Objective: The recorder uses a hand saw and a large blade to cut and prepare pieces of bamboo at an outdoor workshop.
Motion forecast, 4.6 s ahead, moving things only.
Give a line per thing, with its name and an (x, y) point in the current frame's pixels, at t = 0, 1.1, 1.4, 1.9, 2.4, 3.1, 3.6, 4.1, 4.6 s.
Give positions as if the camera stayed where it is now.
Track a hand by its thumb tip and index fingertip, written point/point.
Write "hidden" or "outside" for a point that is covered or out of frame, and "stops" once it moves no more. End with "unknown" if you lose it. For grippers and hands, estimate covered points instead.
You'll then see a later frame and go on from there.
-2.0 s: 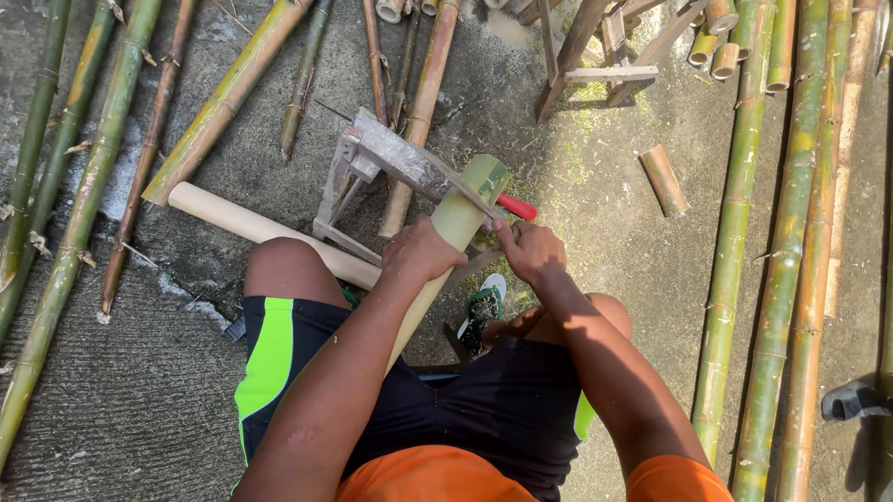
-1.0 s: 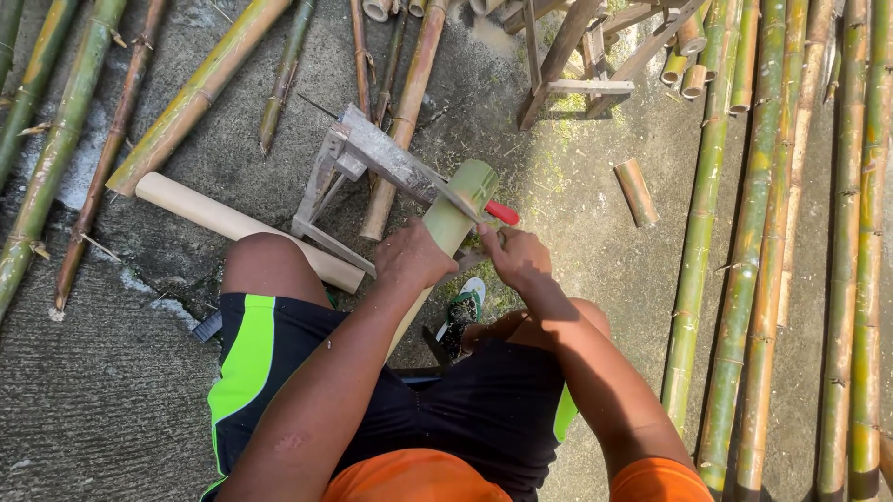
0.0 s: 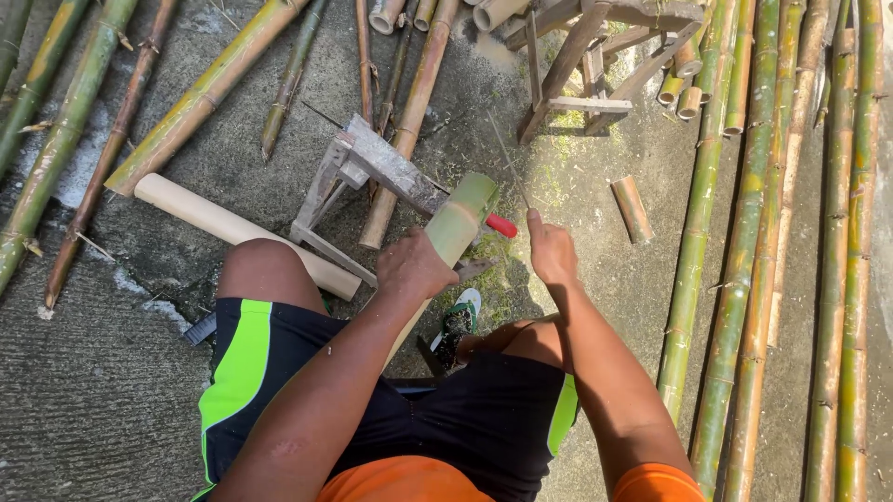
thick pale green shaved bamboo section: (416, 283) (414, 280) (416, 283) (417, 284) (411, 288) (397, 297) (398, 297) (396, 295) (393, 303)
large machete-like knife: (511, 166) (441, 207) (487, 173) (462, 193) (466, 171) (459, 174) (471, 181) stops
right hand: (532, 205)/(535, 248) (492, 224)/(513, 250) (514, 217)/(520, 253) (496, 230)/(511, 260) (489, 227)/(505, 252) (486, 227)/(496, 248) (491, 230)/(506, 256) (495, 227)/(503, 257) (498, 226)/(509, 263)

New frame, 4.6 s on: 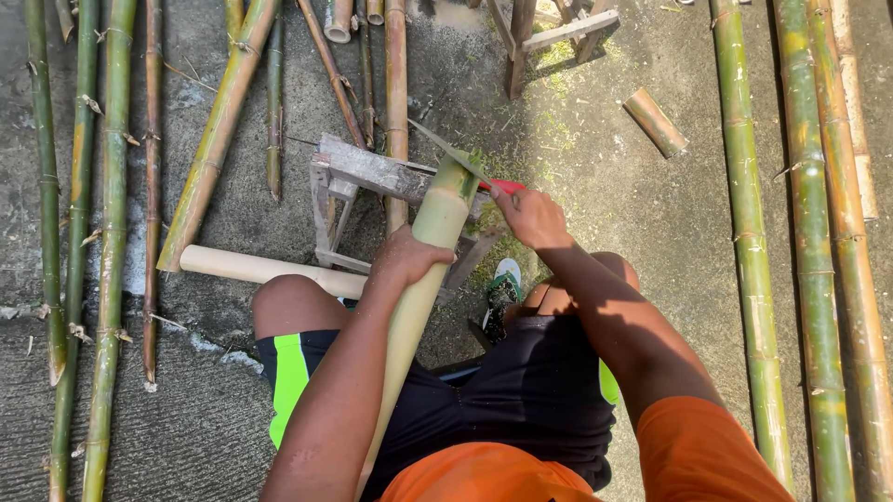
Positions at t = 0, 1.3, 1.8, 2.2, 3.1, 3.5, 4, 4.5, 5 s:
thick pale green shaved bamboo section: (417, 293) (408, 285) (418, 279) (412, 279) (413, 280) (402, 284) (403, 281) (400, 289) (403, 291)
large machete-like knife: (453, 153) (452, 139) (432, 174) (436, 185) (478, 144) (449, 145) (493, 117) (432, 186) (436, 193)
right hand: (491, 191)/(517, 223) (486, 188)/(502, 191) (472, 212)/(499, 230) (479, 212)/(502, 233) (511, 177)/(527, 214) (488, 191)/(508, 218) (516, 161)/(522, 203) (478, 200)/(511, 223) (484, 202)/(514, 229)

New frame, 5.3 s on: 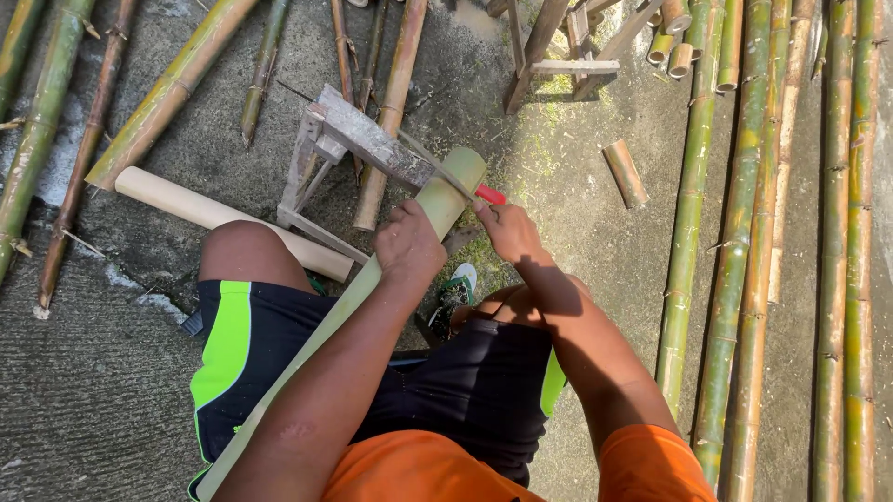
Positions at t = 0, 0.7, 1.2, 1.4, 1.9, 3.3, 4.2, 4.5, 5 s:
thick pale green shaved bamboo section: (375, 268) (380, 270) (386, 266) (385, 262) (387, 264) (378, 270) (382, 288) stops
large machete-like knife: (441, 170) (447, 171) (458, 156) (452, 159) (425, 182) (512, 135) (383, 226) (401, 195) (455, 170)
left hand: (439, 243)/(401, 208) (438, 250)/(398, 208) (440, 246)/(406, 213) (437, 246)/(402, 210) (438, 249)/(405, 214) (444, 251)/(399, 211) (439, 269)/(399, 234) (433, 276)/(391, 229) (431, 275)/(392, 233)
right hand: (474, 205)/(491, 234) (481, 198)/(492, 231) (485, 200)/(491, 227) (487, 200)/(498, 236) (472, 214)/(486, 239) (524, 190)/(532, 217) (442, 256)/(459, 269) (456, 232)/(471, 254) (477, 216)/(492, 254)

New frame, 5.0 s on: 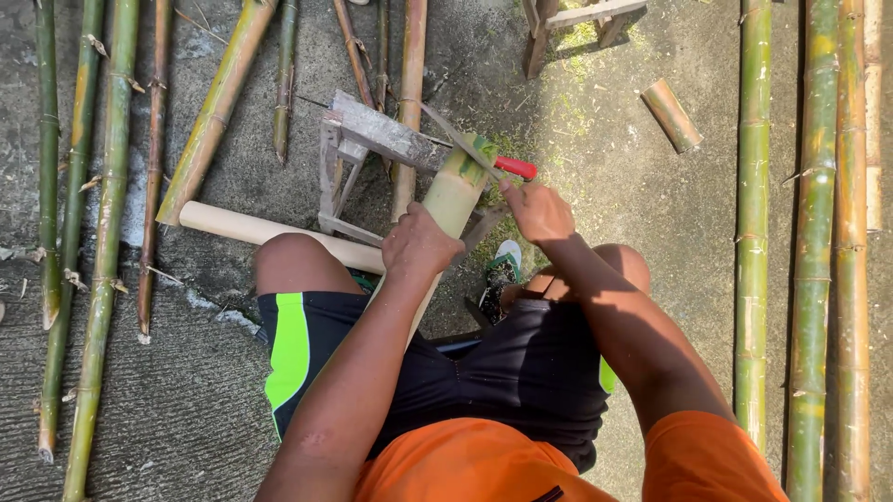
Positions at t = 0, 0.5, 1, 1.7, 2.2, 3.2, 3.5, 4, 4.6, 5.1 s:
large machete-like knife: (465, 144) (454, 147) (461, 137) (421, 197) (441, 173) (456, 144) (506, 125) (486, 136) (427, 178) (440, 175)
left hand: (457, 250)/(415, 217) (453, 241)/(412, 214) (451, 246)/(412, 213) (456, 247)/(411, 213) (448, 243)/(412, 214) (446, 238)/(414, 209) (449, 240)/(417, 212) (444, 237)/(418, 211) (452, 239)/(417, 212) (458, 248)/(417, 218)
right hand: (494, 185)/(517, 220) (493, 194)/(505, 216) (502, 190)/(520, 212) (477, 209)/(499, 221) (490, 196)/(511, 216) (497, 189)/(519, 222) (536, 173)/(550, 213) (529, 179)/(548, 217) (477, 213)/(487, 217) (489, 208)/(510, 227)

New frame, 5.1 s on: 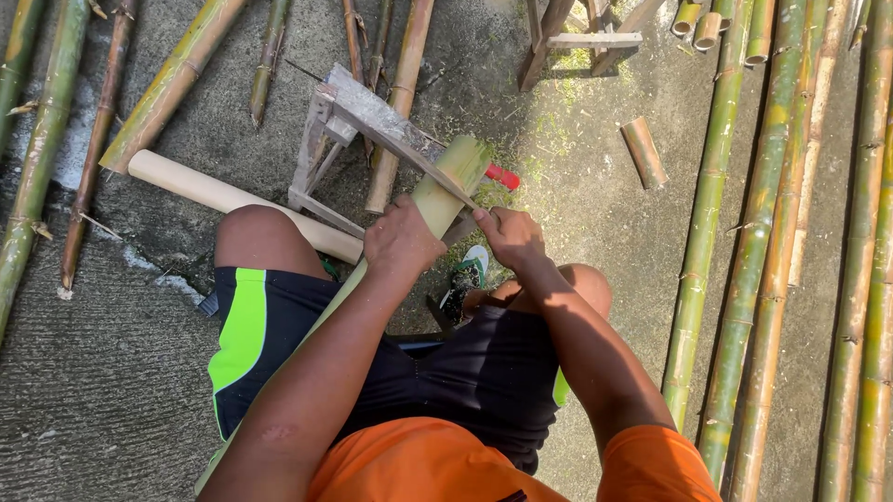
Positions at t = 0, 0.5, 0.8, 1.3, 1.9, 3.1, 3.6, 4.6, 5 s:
large machete-like knife: (430, 169) (455, 150) (440, 164) (469, 136) (452, 159) (415, 165) (472, 131) (421, 170) (469, 136)
right hand: (476, 210)/(491, 233) (488, 190)/(504, 228) (483, 202)/(499, 234) (503, 188)/(511, 224) (485, 193)/(497, 220) (463, 204)/(488, 231) (510, 180)/(527, 219) (465, 213)/(481, 223) (502, 190)/(508, 218)

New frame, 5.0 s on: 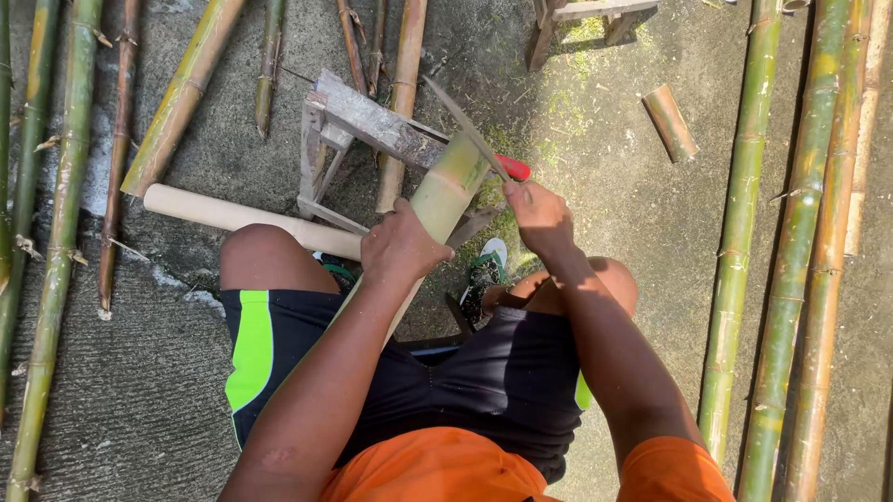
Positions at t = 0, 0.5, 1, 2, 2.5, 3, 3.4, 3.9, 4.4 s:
large machete-like knife: (469, 130) (410, 181) (419, 183) (467, 144) (459, 125) (472, 122) (525, 101) (424, 171) (440, 155)
right hand: (507, 184)/(517, 211) (464, 216)/(480, 223) (464, 219)/(481, 226) (485, 205)/(492, 213) (490, 183)/(505, 213) (502, 179)/(512, 210) (545, 155)/(544, 197) (483, 190)/(501, 214) (485, 181)/(499, 206)

